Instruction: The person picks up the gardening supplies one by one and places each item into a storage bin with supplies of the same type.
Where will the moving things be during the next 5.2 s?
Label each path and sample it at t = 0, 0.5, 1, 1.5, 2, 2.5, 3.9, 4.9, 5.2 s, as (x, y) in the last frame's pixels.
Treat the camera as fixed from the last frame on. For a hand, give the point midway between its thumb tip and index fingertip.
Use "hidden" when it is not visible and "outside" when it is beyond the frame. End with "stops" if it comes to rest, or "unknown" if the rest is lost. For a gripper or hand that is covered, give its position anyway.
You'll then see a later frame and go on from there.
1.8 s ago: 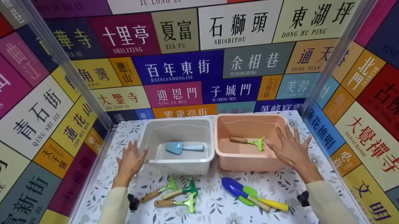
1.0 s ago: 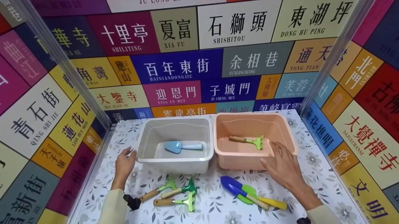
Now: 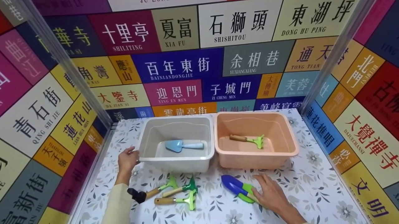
dark blue trowel with wooden handle: (241, 190) (241, 190) (242, 190) (241, 190) (241, 190) (238, 185) (220, 166) (205, 150) (199, 147)
right hand: (255, 179) (253, 189) (255, 194) (256, 195) (257, 195) (254, 191) (237, 172) (219, 159) (212, 153)

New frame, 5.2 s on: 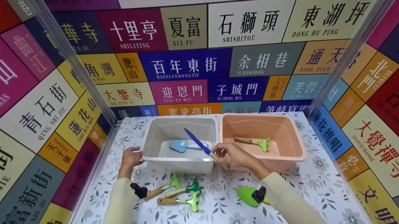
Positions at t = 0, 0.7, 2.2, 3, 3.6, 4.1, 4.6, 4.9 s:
dark blue trowel with wooden handle: (205, 149) (192, 138) (189, 153) (184, 156) stops
right hand: (218, 155) (204, 144) (203, 150) (200, 146) (200, 144) (208, 145) (217, 150) (220, 156)

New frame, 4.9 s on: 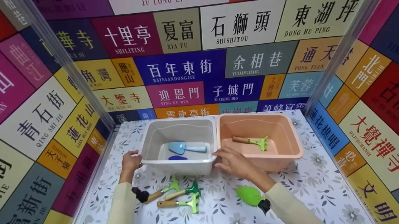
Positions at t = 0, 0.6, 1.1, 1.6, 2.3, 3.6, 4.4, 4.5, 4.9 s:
green trowel with yellow handle: (256, 198) (256, 198) (256, 198) (256, 198) (256, 198) (256, 203) (249, 204) (246, 203) (241, 200)
right hand: (217, 156) (231, 167) (244, 175) (260, 182) (272, 195) (272, 207) (267, 207) (265, 206) (260, 201)

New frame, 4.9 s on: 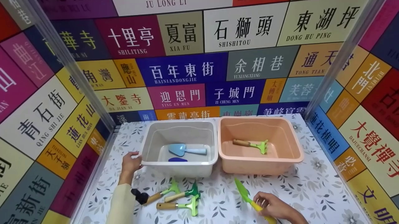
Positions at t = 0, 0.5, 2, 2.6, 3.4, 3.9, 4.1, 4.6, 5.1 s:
green trowel with yellow handle: (251, 202) (246, 197) (226, 164) (219, 156) (206, 147) (199, 140) (195, 138) (193, 141) (190, 146)
right hand: (260, 205) (252, 198) (232, 168) (225, 159) (212, 150) (205, 142) (201, 140) (199, 142) (199, 146)

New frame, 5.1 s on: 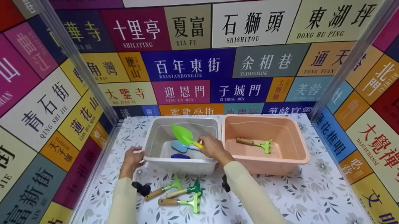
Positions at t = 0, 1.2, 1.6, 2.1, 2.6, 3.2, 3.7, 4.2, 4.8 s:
green trowel with yellow handle: (194, 143) (194, 156) stops
left hand: (148, 148) (148, 148) (148, 148) (148, 148) (148, 148) (149, 154) (163, 166) (180, 180) (186, 192)
right hand: (203, 143) (198, 148) (198, 145) (196, 143) (199, 143) (213, 143) (232, 147) (259, 150) (291, 147)

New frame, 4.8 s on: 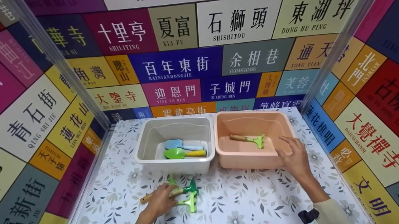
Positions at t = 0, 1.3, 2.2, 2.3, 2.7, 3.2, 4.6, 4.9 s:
light green rake with wooden handle: (177, 203) (177, 203) (177, 201) (177, 200) (183, 195) (190, 188) (218, 168) (223, 163)
left hand: (182, 192) (180, 199) (181, 198) (181, 197) (183, 191) (189, 184) (218, 169) (223, 163)
right hand: (281, 141) (300, 142) stops

